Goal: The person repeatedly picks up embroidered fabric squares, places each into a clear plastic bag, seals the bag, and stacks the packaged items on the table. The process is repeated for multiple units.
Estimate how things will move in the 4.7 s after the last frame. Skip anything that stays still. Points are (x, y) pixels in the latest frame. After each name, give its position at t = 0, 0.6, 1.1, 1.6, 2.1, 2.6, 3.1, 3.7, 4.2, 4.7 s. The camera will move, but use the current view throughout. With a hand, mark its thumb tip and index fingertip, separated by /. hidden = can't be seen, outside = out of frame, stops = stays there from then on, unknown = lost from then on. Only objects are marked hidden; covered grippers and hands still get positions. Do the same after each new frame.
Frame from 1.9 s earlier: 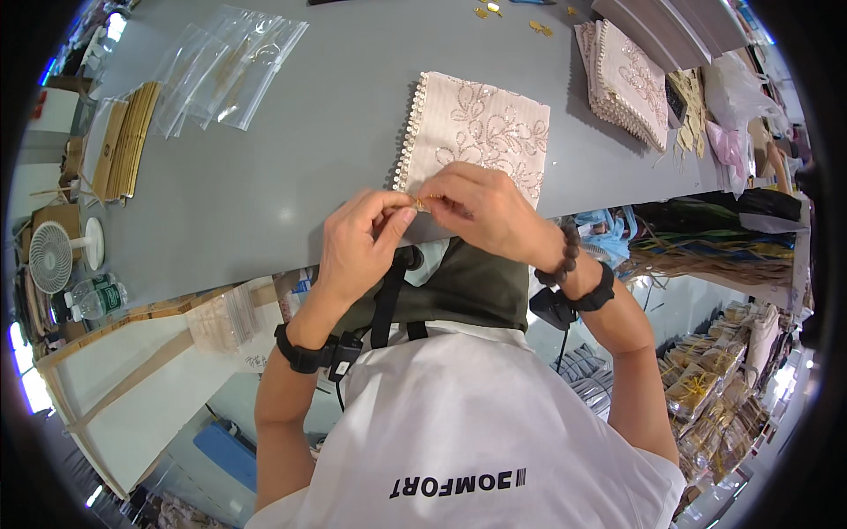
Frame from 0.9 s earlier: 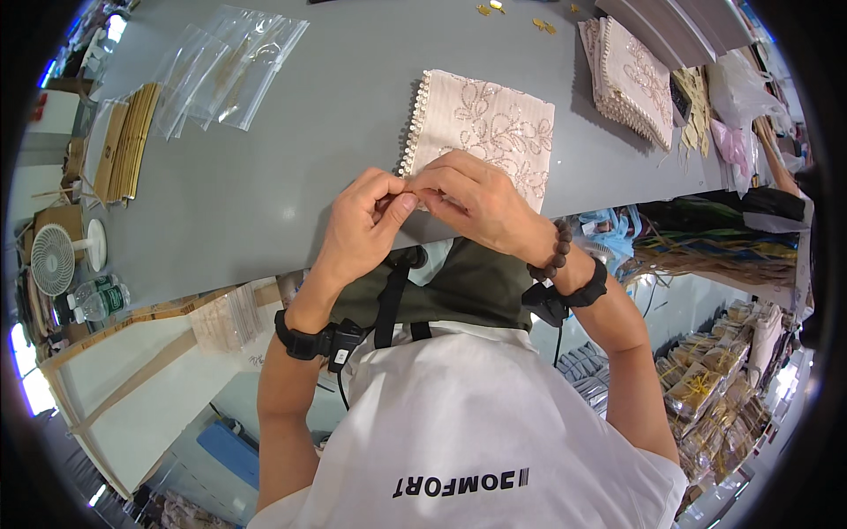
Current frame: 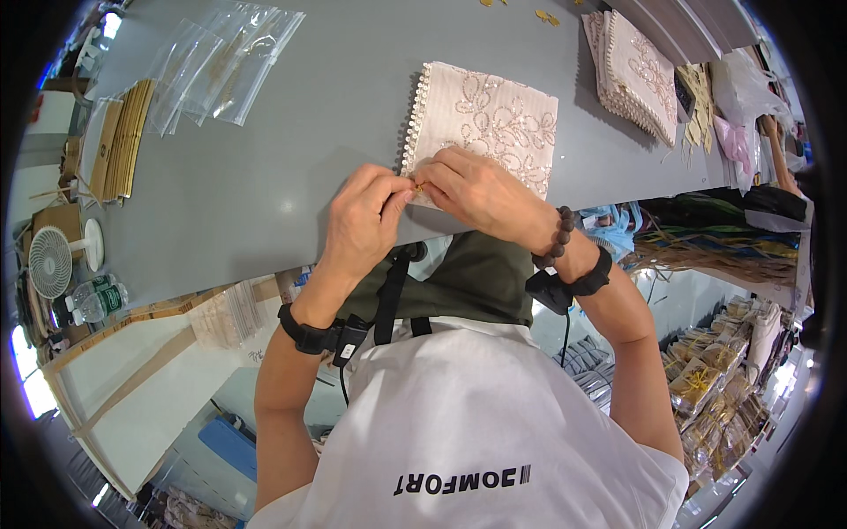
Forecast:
pink embroidered fabric square: (482, 132) (519, 111) (534, 111) (539, 118) (539, 118) (520, 132) (497, 156) (372, 224) (348, 149) (296, 172)
clear plastic zip bag: hidden hidden (232, 46) (327, 114) (287, 132) (357, 156) (351, 145) (328, 179) (337, 131) (337, 156)
small gold tag pin: (417, 186) (443, 151) (465, 121) (467, 120) hidden hidden hidden hidden hidden hidden
left hand: (407, 190)/(405, 184) (261, 72)/(260, 67) (229, 80)/(232, 66) (283, 198)/(281, 189) (280, 222)/(276, 212) (432, 195)/(457, 155) (413, 153)/(403, 139) (404, 164)/(400, 158) (364, 199)/(366, 220) (360, 218)/(356, 237)
right hand: (424, 196)/(427, 183) (463, 145)/(458, 120) (465, 131)/(459, 104) (371, 202)/(370, 174) (401, 143)/(397, 119) (448, 134)/(447, 75) (439, 160)/(426, 115) (347, 256)/(324, 213) (316, 141)/(340, 68) (286, 179)/(298, 101)

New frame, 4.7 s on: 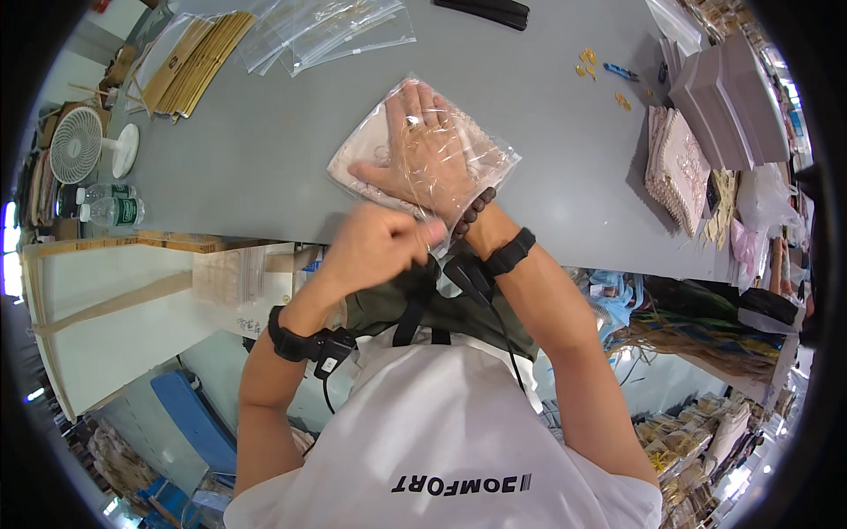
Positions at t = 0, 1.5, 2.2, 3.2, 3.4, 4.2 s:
pink embroidered fabric square: (417, 156) (404, 173) (388, 175) (330, 196) (313, 236) (226, 272)
clear plastic zip bag: (423, 159) (406, 173) (393, 176) (337, 194) (318, 232) (231, 272)
small gold tag pin: hidden (386, 102) (371, 103) (411, 190) (351, 297) hidden
left hand: (431, 220)/(416, 237) (415, 201)/(417, 148) (399, 262)/(396, 267) (382, 288)/(372, 261) (310, 298)/(308, 281) (233, 268)/(224, 261)
right hand: (364, 162)/(400, 95) (426, 249)/(428, 168) (455, 262)/(456, 255) (378, 269)/(372, 226) (385, 303)/(373, 282) (463, 223)/(454, 217)

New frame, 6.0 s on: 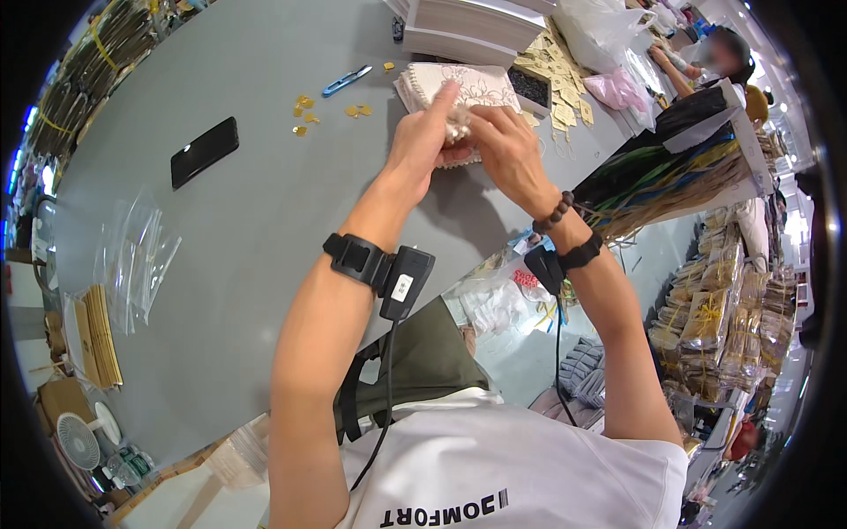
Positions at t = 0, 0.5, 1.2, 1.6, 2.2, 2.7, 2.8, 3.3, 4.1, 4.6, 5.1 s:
pink embroidered fabric square: (466, 101) (346, 264) (313, 297) (313, 297) (313, 297) (318, 288) (319, 287) (322, 283) (365, 236) stops
small gold tag pin: (353, 111) (356, 111) (291, 253) (299, 374) (308, 370) (303, 344) (302, 343) (297, 342) (314, 251) (314, 251) hidden
left hand: (451, 89)/(470, 116) (303, 287)/(307, 282) (295, 340)/(285, 323) (314, 372)/(324, 370) (306, 371)/(324, 379) (301, 353)/(296, 347) (299, 352)/(294, 346) (280, 341)/(279, 333) (227, 371)/(224, 369) (244, 364)/(238, 358) (251, 365)/(242, 356)
right hand: (464, 127)/(463, 118) (368, 124)/(372, 121) (305, 250)/(300, 245) (325, 378)/(302, 373) (324, 380)/(316, 374) (310, 343)/(304, 338) (312, 344)/(306, 339) (306, 349)/(300, 341) (274, 348)/(267, 329) (254, 350)/(248, 339) (327, 272)/(298, 261)

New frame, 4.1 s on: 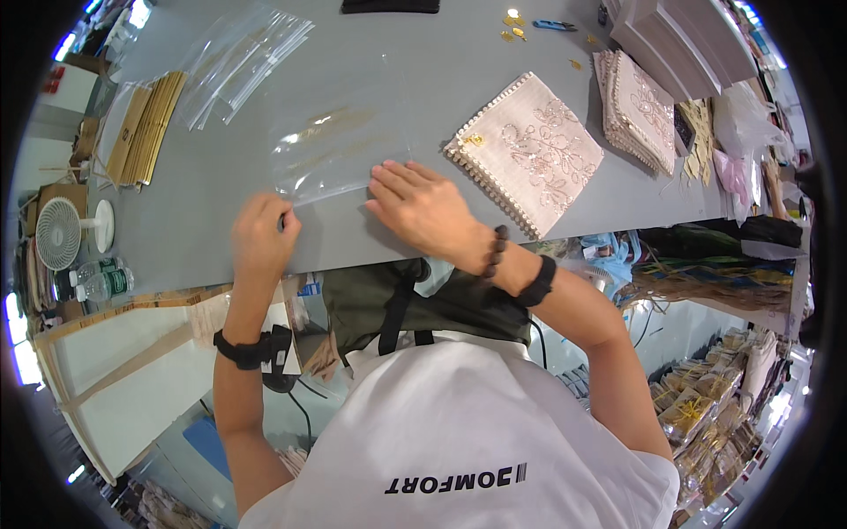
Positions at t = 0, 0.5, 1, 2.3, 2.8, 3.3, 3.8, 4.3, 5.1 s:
pink embroidered fabric square: (527, 153) (527, 153) (525, 151) (405, 228) (406, 157) (384, 163) (372, 179) (357, 186) (355, 185)
clear plastic zip bag: (336, 136) (341, 125) (313, 142) (331, 196) (364, 136) (376, 169) (375, 181) (359, 187) (355, 188)
small gold tag pin: (472, 139) (472, 139) hidden hidden hidden hidden (359, 114) (329, 117) (319, 122)
left hand: (295, 211)/(294, 207) (318, 213)/(318, 203) (327, 216)/(324, 203) (405, 180)/(400, 175) (376, 209)/(375, 228) (388, 224)/(380, 221) (360, 189)/(342, 153) (367, 196)/(348, 146) (397, 262)/(406, 273)
right hand: (370, 209)/(374, 187) (347, 201)/(347, 187) (479, 162)/(455, 138) (361, 263)/(349, 234) (336, 146)/(371, 79) (334, 179)/(349, 110) (372, 204)/(370, 150) (392, 237)/(386, 161) (406, 264)/(412, 276)

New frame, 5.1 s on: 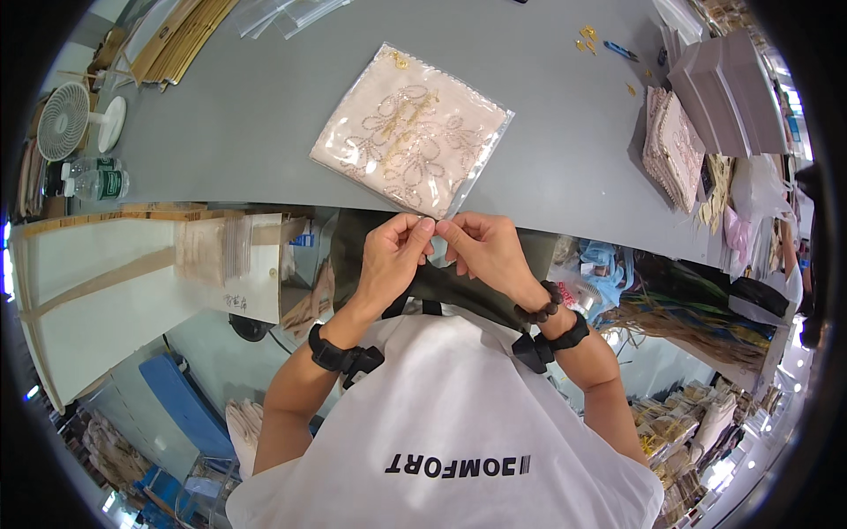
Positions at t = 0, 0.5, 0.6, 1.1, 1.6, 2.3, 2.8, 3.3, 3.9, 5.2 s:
pink embroidered fabric square: (412, 132) (371, 133) (371, 133) (266, 248) (203, 253) (207, 251) (208, 272) (206, 257) stops
clear plastic zip bag: (414, 134) (369, 137) (369, 137) (262, 248) (205, 254) (209, 251) (207, 271) (208, 257) stops
small gold tag pin: (397, 60) (447, 86) (447, 86) hidden hidden hidden hidden hidden hidden hidden
left hand: (429, 222)/(432, 236) (311, 223)/(322, 215) (334, 238)/(339, 227) (272, 283)/(273, 275) (197, 279)/(201, 278) (205, 272)/(207, 275) (206, 298)/(209, 292) (206, 279)/(207, 278) (199, 271)/(195, 274) (203, 241)/(188, 233)
right hand: (440, 226)/(439, 240) (460, 207)/(469, 222) (436, 205)/(445, 187) (374, 228)/(370, 218) (397, 200)/(394, 197) (399, 205)/(391, 200) stops

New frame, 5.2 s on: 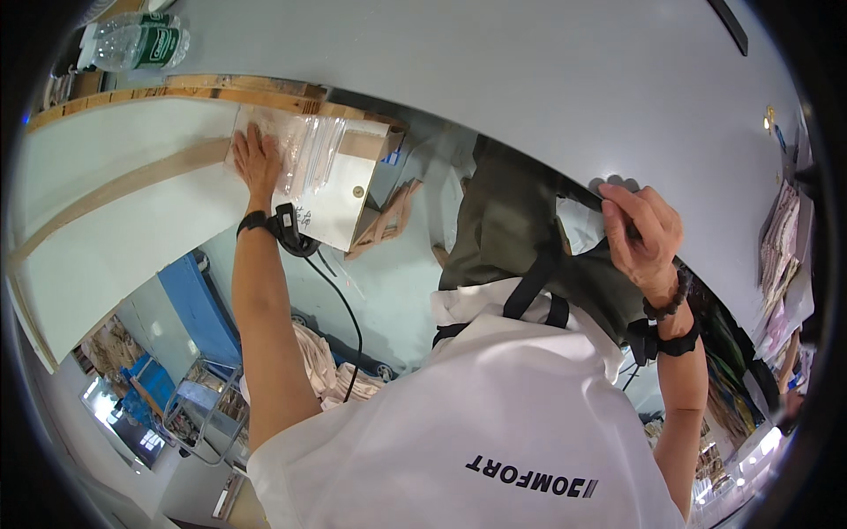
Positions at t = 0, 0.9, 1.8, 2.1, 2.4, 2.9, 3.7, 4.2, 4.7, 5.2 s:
pink embroidered fabric square: (269, 149) (355, 164) stops
pink embroidered fabric square: (782, 238) (786, 249) (787, 250) (787, 242) (726, 193) (708, 194) (708, 194) (706, 191) (724, 203) (724, 203)
clear plastic zip bag: (273, 149) (360, 165) stops
small gold tag pin: hidden (781, 181) (781, 181) (781, 181) (777, 177) (763, 175) (736, 173) (758, 193) (700, 250) (670, 260)
left hand: (267, 136)/(249, 124) (619, 147)/(638, 148) (779, 224)/(762, 221) (785, 216)/(773, 213) (710, 148)/(694, 149) (657, 161)/(654, 146) (674, 186)/(675, 179) (666, 195)/(683, 176) (686, 248)/(686, 237) (658, 261)/(644, 259)
right hand: (610, 198)/(607, 189) (761, 242)/(777, 238) (776, 245)/(776, 237) (800, 267)/(802, 261) (777, 190)/(775, 185) (758, 161)/(758, 163) (734, 181)/(733, 174) (752, 194)/(753, 187) (703, 265)/(709, 246) (676, 285)/(682, 274)

